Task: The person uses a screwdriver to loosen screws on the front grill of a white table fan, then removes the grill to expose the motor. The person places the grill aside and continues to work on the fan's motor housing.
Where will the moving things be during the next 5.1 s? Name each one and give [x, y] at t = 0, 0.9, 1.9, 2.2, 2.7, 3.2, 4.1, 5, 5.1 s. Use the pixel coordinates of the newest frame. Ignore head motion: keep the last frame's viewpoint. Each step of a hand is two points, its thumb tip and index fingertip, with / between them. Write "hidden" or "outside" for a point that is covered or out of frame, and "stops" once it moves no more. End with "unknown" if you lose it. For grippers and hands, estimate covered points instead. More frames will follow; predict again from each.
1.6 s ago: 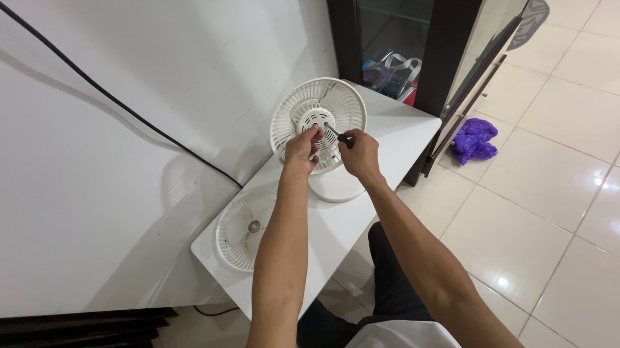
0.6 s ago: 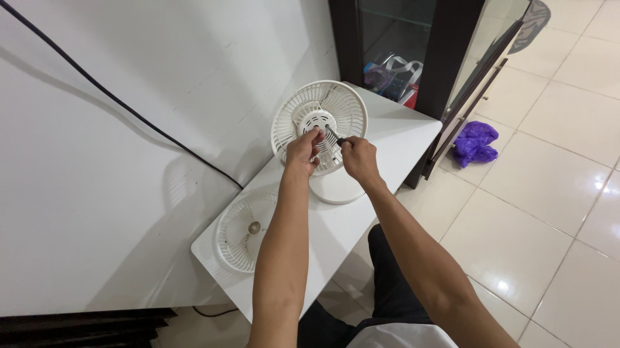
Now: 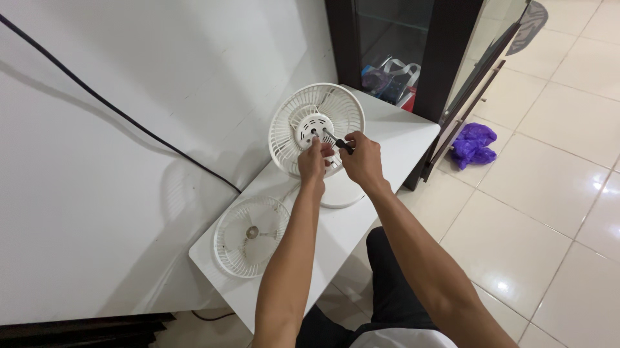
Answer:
left hand: [316, 137]/[331, 146] [336, 140]/[341, 139] [336, 136]/[343, 134] [341, 135]/[345, 135] [339, 134]/[345, 138] [338, 136]/[344, 136] stops
right hand: [342, 150]/[347, 138] [358, 142]/[364, 143] [355, 148]/[361, 139] [358, 151]/[361, 136] [358, 151]/[359, 138] [358, 149]/[361, 137] [359, 155]/[356, 137] [359, 149]/[359, 136] [359, 150]/[359, 136]

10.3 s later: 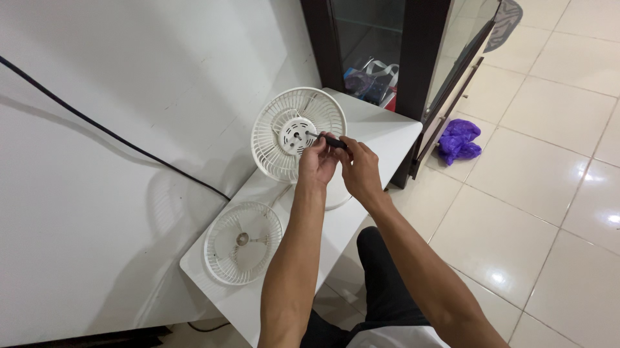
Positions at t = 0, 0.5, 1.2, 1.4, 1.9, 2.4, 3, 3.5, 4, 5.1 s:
black-handled screwdriver: [328, 141] [328, 140] [330, 142] [328, 140] [328, 143] [322, 161] [306, 168] [306, 167] [308, 167] [313, 161]
left hand: [321, 136]/[325, 133] [323, 139]/[324, 135] [325, 139]/[325, 137] [323, 141]/[325, 136] [323, 135]/[328, 133] [324, 158]/[325, 152] [312, 166]/[307, 157] [311, 165]/[307, 156] [308, 160]/[306, 159] [306, 157]/[310, 152]
right hand: [338, 150]/[341, 136] [341, 148]/[342, 136] [343, 151]/[339, 138] [342, 150]/[339, 139] [340, 154]/[337, 143] [336, 175]/[337, 163] [319, 186]/[319, 175] [318, 185]/[318, 177] [317, 183]/[319, 172] [319, 173]/[323, 160]

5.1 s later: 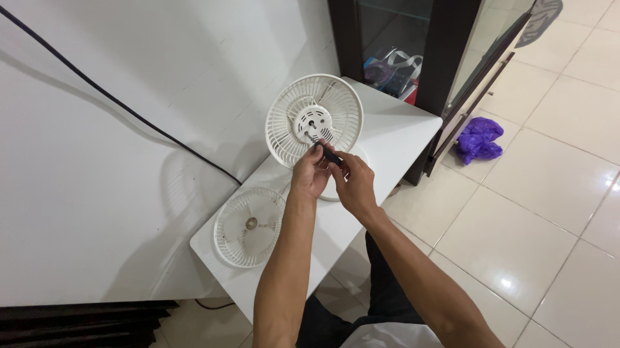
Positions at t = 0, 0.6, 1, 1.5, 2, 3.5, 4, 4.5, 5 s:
left hand: [319, 147]/[324, 142] [318, 145]/[320, 141] [313, 144]/[320, 139] [320, 146]/[323, 138] [320, 144]/[322, 140] [320, 136]/[323, 138] [318, 133]/[322, 135] [318, 136]/[321, 133] [322, 137]/[322, 133]
right hand: [331, 164]/[335, 152] [330, 168]/[336, 146] [333, 165]/[334, 150] [333, 164]/[337, 149] [332, 163]/[336, 148] [336, 156]/[334, 143] stops

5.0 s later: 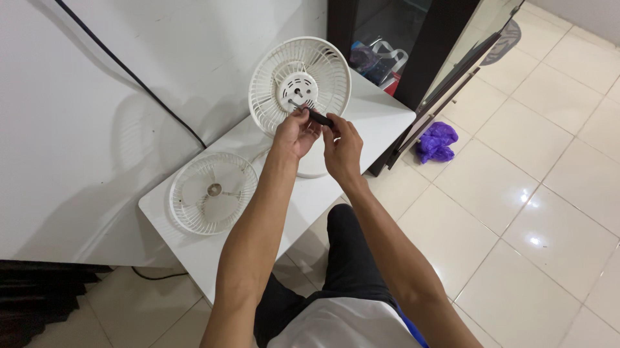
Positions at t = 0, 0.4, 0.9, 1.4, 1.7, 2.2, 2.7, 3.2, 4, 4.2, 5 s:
black-handled screwdriver: [312, 114] [311, 114] [311, 113] [322, 118] [330, 117] [325, 120] [323, 120] [328, 114] [331, 109] stops
left hand: [306, 110]/[306, 106] [305, 106]/[308, 107] [302, 105]/[308, 106] [319, 113]/[320, 112] [333, 116]/[326, 107] [329, 116]/[321, 109] [325, 116]/[318, 110] [322, 108]/[323, 110] [324, 103]/[326, 105] stops
right hand: [326, 128]/[328, 114] [325, 130]/[323, 113] [323, 126]/[326, 111] [334, 133]/[334, 123] [341, 140]/[345, 127] [336, 139]/[340, 128] [331, 140]/[335, 129] [335, 131]/[340, 115] [343, 125]/[343, 106] [341, 122]/[349, 102] [345, 119]/[350, 102]

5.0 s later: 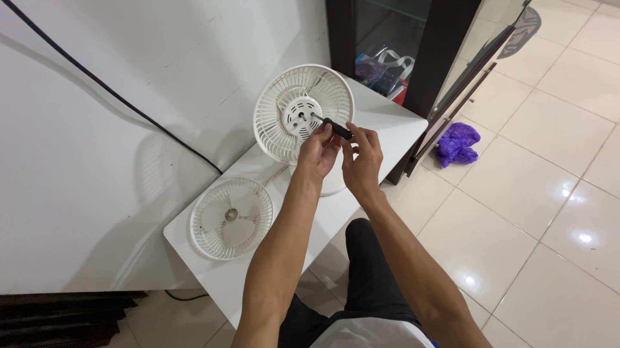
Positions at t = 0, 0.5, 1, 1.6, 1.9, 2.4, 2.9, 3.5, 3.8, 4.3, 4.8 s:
right hand: [345, 140]/[347, 124] [346, 140]/[344, 125] [345, 138]/[344, 125] [341, 141]/[351, 125] [343, 144]/[345, 131] [339, 144]/[345, 131] [339, 145]/[338, 133] [339, 143]/[341, 134] [338, 146]/[345, 132] stops

